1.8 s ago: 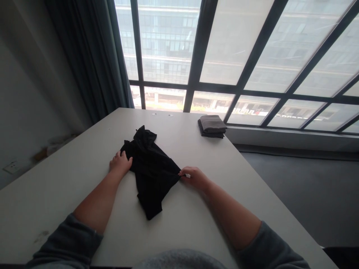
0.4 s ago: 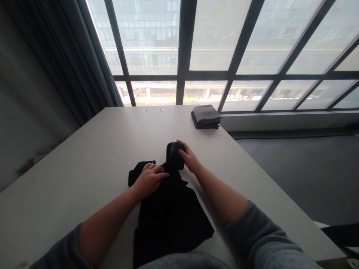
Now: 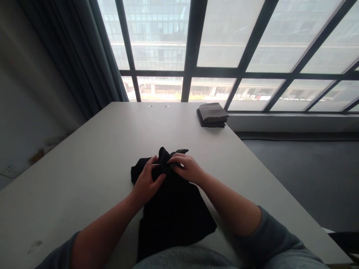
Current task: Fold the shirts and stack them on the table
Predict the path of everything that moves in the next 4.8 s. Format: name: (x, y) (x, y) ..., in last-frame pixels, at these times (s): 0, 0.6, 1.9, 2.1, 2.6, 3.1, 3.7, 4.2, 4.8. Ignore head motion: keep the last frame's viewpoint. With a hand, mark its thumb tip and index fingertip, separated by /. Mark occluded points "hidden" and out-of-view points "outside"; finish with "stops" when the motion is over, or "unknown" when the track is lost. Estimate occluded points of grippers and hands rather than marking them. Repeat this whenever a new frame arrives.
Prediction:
left hand: (162, 173)/(156, 155) (162, 176)/(158, 176) (161, 173)/(160, 168) (159, 171)/(159, 169) (158, 172)/(157, 172) (157, 172)/(158, 170) (153, 165)/(154, 163) (152, 161)/(151, 160) (161, 169)/(159, 168)
right hand: (174, 166)/(167, 166) (177, 172)/(173, 172) (183, 171)/(183, 168) (183, 169)/(183, 168) (187, 163)/(184, 162) (181, 165)/(183, 167) (185, 162)/(186, 157) (185, 165)/(182, 158) (189, 161)/(187, 157)

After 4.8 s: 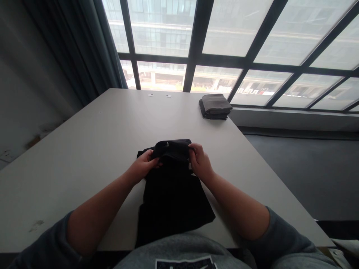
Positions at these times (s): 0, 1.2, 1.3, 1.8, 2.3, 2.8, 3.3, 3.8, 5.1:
left hand: (162, 157)/(159, 156) (159, 155)/(159, 153) (159, 155)/(157, 148) (164, 167)/(166, 169) (163, 166)/(159, 165) (151, 152)/(152, 150) (162, 166)/(159, 164) (154, 157)/(147, 154) (147, 151)/(148, 153)
right hand: (191, 150)/(188, 146) (176, 168)/(170, 165) (177, 167)/(170, 166) (179, 163)/(171, 162) (179, 164)/(175, 164) (187, 161)/(175, 154) (187, 158)/(187, 157) (183, 163)/(189, 151) (185, 161)/(196, 162)

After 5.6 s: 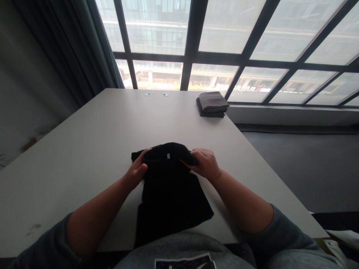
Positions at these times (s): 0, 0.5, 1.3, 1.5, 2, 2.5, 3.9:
left hand: (149, 163)/(158, 153) (155, 163)/(155, 148) (152, 164)/(149, 147) (153, 165)/(150, 148) (154, 166)/(152, 148) (156, 166)/(154, 149) (164, 169)/(166, 161)
right hand: (182, 160)/(190, 162) (180, 163)/(182, 154) (179, 170)/(178, 153) (178, 168)/(177, 154) (176, 171)/(177, 155) (176, 171)/(176, 152) (180, 165)/(175, 156)

